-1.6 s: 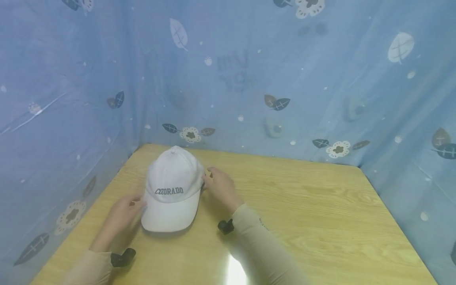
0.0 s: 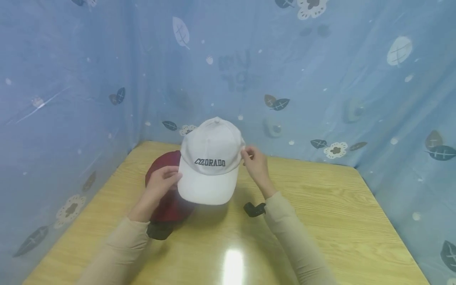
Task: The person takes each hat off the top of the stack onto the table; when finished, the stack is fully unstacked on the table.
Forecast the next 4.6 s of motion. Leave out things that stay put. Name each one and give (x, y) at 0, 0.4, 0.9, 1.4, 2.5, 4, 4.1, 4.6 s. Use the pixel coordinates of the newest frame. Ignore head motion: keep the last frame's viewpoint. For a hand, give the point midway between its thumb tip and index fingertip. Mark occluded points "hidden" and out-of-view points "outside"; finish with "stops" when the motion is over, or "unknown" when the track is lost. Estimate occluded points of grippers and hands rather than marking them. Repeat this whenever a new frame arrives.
white COLORADO cap: (211, 161) (263, 164) (282, 178) (281, 183) (286, 182) stops
dark red COLORADO cap: (167, 190) (167, 190) (167, 190) (167, 190) (167, 190) (218, 160) (226, 162) (236, 174)
left hand: (181, 173) (234, 172) (257, 187) (256, 193) (146, 199) (192, 169) (201, 169) (216, 184)
right hand: (243, 153) (293, 157) (311, 172) (309, 177) (211, 167) (246, 151) (253, 152) (262, 165)

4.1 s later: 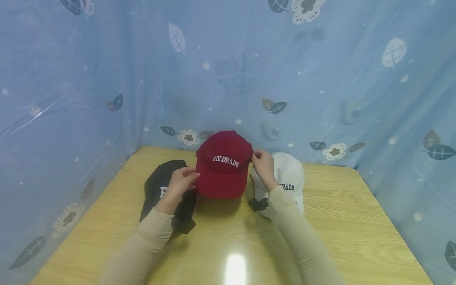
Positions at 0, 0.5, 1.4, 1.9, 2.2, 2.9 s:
dark red COLORADO cap: (224, 165) (234, 177) (230, 180) stops
black cap with letter R: (166, 195) (166, 195) (166, 195) (170, 195) (171, 195) (187, 165)
left hand: (199, 173) (214, 187) (159, 180) (147, 212) (146, 209) (158, 175)
right hand: (251, 155) (260, 168) (222, 165) (200, 184) (201, 181) (219, 151)

